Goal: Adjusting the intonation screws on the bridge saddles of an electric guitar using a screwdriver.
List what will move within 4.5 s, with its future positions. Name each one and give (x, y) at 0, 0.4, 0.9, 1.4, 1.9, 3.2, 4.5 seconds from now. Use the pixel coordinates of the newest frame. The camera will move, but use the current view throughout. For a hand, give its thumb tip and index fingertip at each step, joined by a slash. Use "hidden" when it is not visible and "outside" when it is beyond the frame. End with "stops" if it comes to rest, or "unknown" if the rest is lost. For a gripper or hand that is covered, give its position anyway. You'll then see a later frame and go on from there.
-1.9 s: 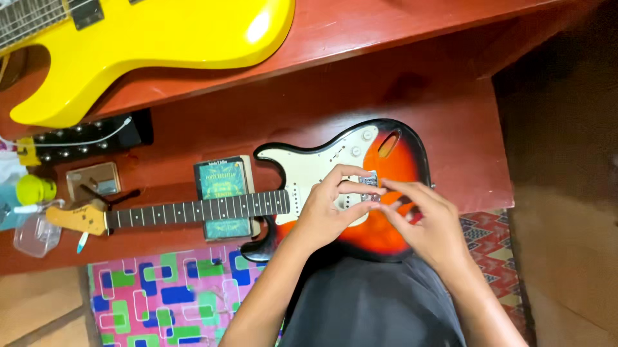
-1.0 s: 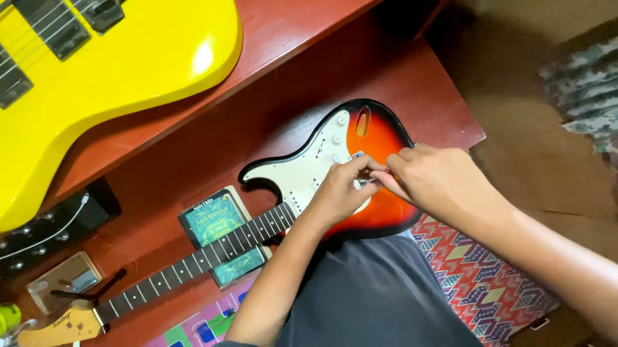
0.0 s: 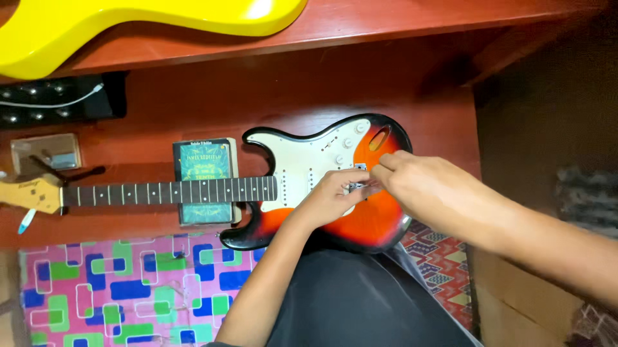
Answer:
left hand: (377, 189)/(386, 184) (367, 192)/(373, 185) (361, 192)/(370, 186) (376, 194)/(384, 195) (382, 199)/(388, 198) (361, 195)/(375, 192) (366, 184)/(372, 183)
right hand: (399, 195)/(390, 186) (374, 192)/(374, 185) (367, 186)/(372, 180) (378, 189)/(389, 184) (383, 202)/(388, 192) (381, 202)/(391, 198) (387, 188)/(382, 182)

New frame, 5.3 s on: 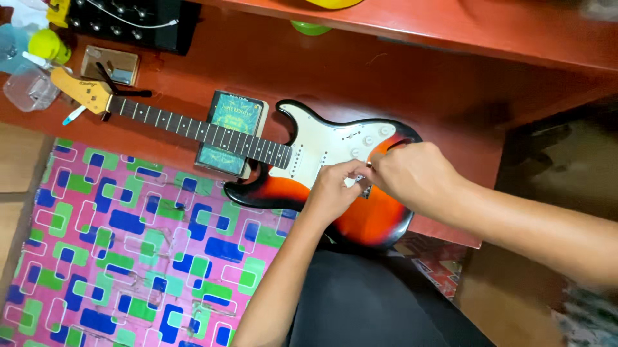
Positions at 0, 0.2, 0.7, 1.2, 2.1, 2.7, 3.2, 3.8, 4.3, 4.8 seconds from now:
red-handled screwdriver: hidden hidden hidden hidden hidden (379, 180) (323, 204) (177, 217) (17, 207) outside
left hand: (366, 183)/(372, 177) (368, 185)/(377, 183) (372, 184)/(380, 183) (374, 179)/(387, 169) (376, 186)/(387, 187) (378, 191)/(391, 188) (304, 210)/(321, 212) (168, 228)/(177, 217) (24, 214)/(38, 199) outside/(7, 152)
right hand: (375, 172)/(388, 170) (384, 181)/(386, 176) (398, 177)/(396, 179) (397, 171)/(399, 174) (392, 194)/(393, 188) (390, 192)/(393, 191) (313, 210)/(327, 222) (165, 225)/(186, 224) outside/(30, 206) (67, 96)/(63, 96)

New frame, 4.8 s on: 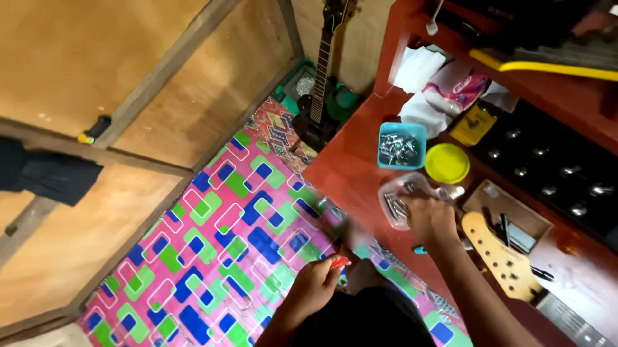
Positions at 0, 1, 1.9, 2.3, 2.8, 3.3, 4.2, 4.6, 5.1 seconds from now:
red-handled screwdriver: (337, 264) (367, 213) outside outside outside outside outside outside outside
small metal screw: hidden (380, 241) outside outside hidden hidden hidden outside outside
left hand: (338, 267)/(349, 261) (380, 229)/(382, 227) outside outside outside outside outside outside outside
right hand: (407, 205)/(397, 198) (380, 245)/(382, 238) outside outside outside outside outside outside outside

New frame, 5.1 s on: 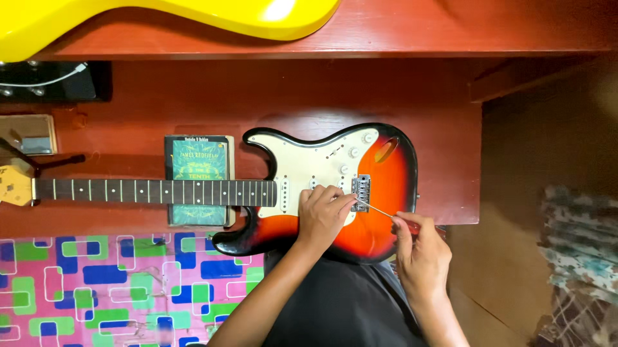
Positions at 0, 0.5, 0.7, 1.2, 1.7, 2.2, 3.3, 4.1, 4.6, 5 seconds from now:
red-handled screwdriver: (396, 219) (394, 213) (383, 204) (390, 201) (386, 197) (403, 197) (385, 201) (375, 197) hidden hidden
left hand: (355, 200)/(355, 196) (352, 196)/(354, 195) (352, 199)/(353, 198) (349, 196)/(354, 190) (404, 209)/(404, 184) (398, 198)/(409, 189) (382, 213)/(396, 199) (368, 201)/(375, 197) stops
right hand: (398, 221)/(401, 216) (397, 215)/(401, 213) (375, 204)/(381, 203) (377, 206)/(389, 201) (388, 206)/(382, 203) (413, 222)/(411, 202) (393, 207)/(405, 204) (388, 209)/(397, 203) (389, 199)/(398, 197) (389, 194)/(405, 194)

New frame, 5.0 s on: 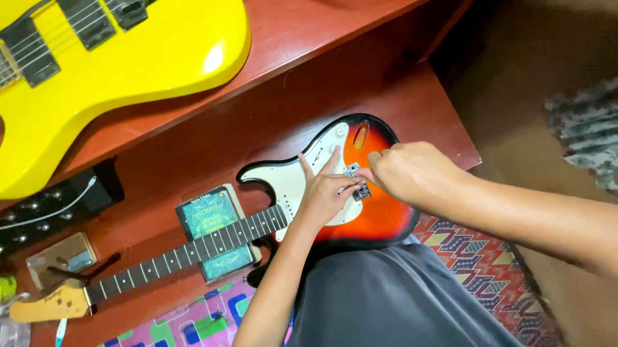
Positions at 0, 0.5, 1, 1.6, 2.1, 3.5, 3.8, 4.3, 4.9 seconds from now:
left hand: (360, 185)/(361, 183) (358, 186)/(361, 183) (355, 187)/(358, 185) (363, 186)/(359, 176) (359, 189)/(367, 178) (364, 182)/(372, 179) (365, 175)/(364, 166) (369, 181)/(371, 178) (368, 176)/(372, 167)
right hand: (369, 174)/(384, 168) (369, 172)/(384, 168) (379, 172)/(372, 167) (366, 189)/(351, 169) (379, 177)/(370, 175) (377, 177)/(385, 172) (381, 171)/(382, 166) (382, 172)/(383, 168) (373, 166)/(379, 153)

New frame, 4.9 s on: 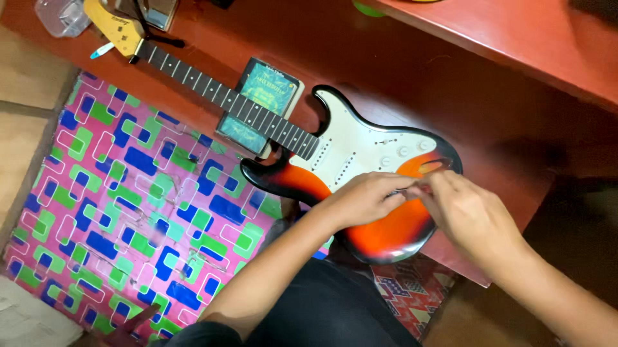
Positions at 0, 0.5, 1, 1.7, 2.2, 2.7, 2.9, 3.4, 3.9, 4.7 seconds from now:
red-handled screwdriver: (413, 189) (295, 218) (96, 176) outside (2, 15) outside outside (118, 198) (265, 248) (340, 185)
small metal screw: hidden hidden hidden hidden hidden hidden (17, 51) (112, 213) (250, 257) hidden
left hand: (405, 198)/(416, 195) (276, 220)/(294, 207) (79, 186)/(94, 178) outside outside/(15, 20) outside outside (109, 207)/(116, 210) (253, 255)/(244, 247) (341, 195)/(346, 191)
right hand: (418, 196)/(436, 193) (284, 219)/(291, 210) (93, 184)/(112, 175) (62, 14)/(71, 14) (59, 11)/(67, 10) outside/(7, 5) (14, 58)/(20, 54) (107, 218)/(114, 217) (245, 266)/(251, 263) (379, 192)/(385, 194)

